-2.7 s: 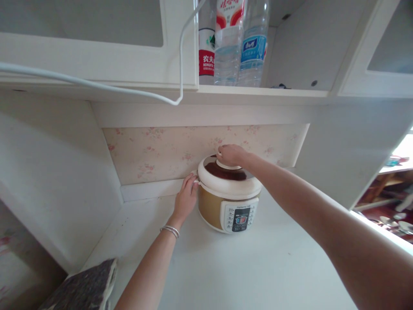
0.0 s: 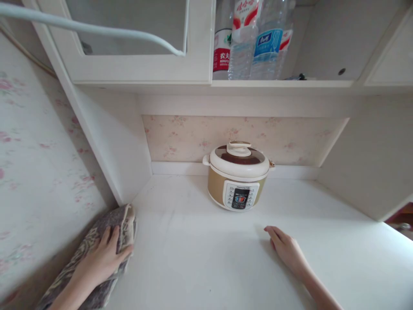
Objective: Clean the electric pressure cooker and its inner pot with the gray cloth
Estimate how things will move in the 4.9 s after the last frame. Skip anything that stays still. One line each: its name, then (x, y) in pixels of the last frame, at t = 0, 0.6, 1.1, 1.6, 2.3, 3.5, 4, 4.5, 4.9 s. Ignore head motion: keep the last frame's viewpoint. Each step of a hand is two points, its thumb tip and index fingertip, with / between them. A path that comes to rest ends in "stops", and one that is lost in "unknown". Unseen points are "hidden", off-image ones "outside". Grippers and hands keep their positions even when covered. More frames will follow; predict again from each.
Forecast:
gray patterned cloth: (97, 257) (182, 245) (270, 235) (239, 137) (239, 139) (227, 153) (230, 142) (225, 151) (247, 172)
left hand: (126, 245)/(121, 227) (183, 229)/(184, 215) (218, 230)/(221, 233) (216, 232)/(216, 235) (219, 237)/(219, 241) (234, 144)/(226, 146) (240, 134)/(239, 141) (229, 140)/(230, 141) (267, 175)/(270, 162)
right hand: (270, 229)/(264, 231) (210, 234)/(199, 233) (278, 218)/(274, 217) (243, 138)/(243, 139) (245, 138)/(247, 137) (224, 212)/(216, 210) (248, 223)/(243, 226) (249, 224)/(243, 227) (249, 227)/(242, 228)

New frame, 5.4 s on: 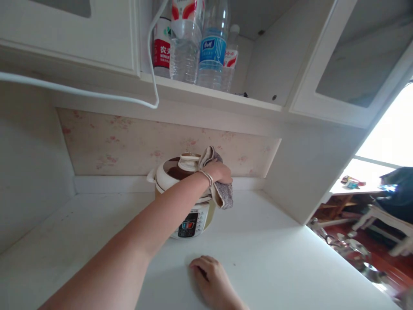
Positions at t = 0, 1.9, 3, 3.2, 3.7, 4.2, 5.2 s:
gold and white electric pressure cooker: (188, 212) (188, 212) (188, 212) (188, 212) (188, 212) (185, 206) (249, 201)
white and brown cooker lid: (183, 170) (183, 170) (183, 170) (183, 170) (183, 170) (187, 174) (252, 176)
gray patterned cloth: (217, 178) (218, 175) (203, 204) (229, 257) (248, 307) (297, 286) (286, 281)
left hand: (233, 181)/(230, 178) (224, 167)/(223, 167) (216, 210)/(219, 195) (249, 267)/(252, 247) (197, 288)/(208, 268) (155, 188)/(160, 181) (233, 191)/(227, 185)
right hand: (196, 266)/(188, 270) (195, 269)/(189, 274) (211, 247)/(204, 243) (264, 242)/(236, 236) (259, 256)/(253, 244) (280, 270)/(279, 254) (275, 280)/(272, 259)

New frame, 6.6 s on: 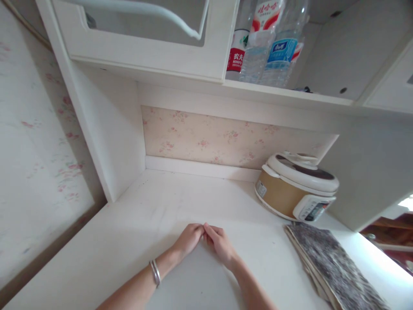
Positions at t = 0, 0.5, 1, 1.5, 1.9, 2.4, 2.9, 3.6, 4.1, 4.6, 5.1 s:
right hand: (206, 223)/(207, 240) (209, 221)/(208, 238) (209, 225)/(207, 239) (210, 230)/(207, 239) stops

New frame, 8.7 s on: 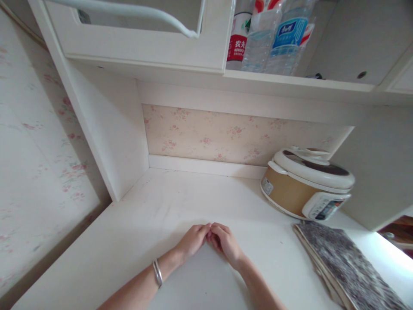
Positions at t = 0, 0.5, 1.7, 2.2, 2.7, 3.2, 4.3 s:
gold and white electric pressure cooker: (305, 192) (305, 192) (311, 189) (292, 191) (224, 192) (172, 187) (164, 177)
white and brown cooker lid: (314, 167) (314, 167) (318, 164) (300, 166) (227, 163) (170, 156) (163, 150)
gray patterned cloth: (343, 266) (343, 266) (343, 266) (343, 266) (343, 266) (343, 266) (304, 257)
right hand: (211, 227)/(210, 238) (211, 227)/(210, 239) (249, 241)/(246, 249) (257, 244)/(253, 252) (254, 246)/(250, 254) (252, 247)/(246, 252) (282, 258)/(276, 240)

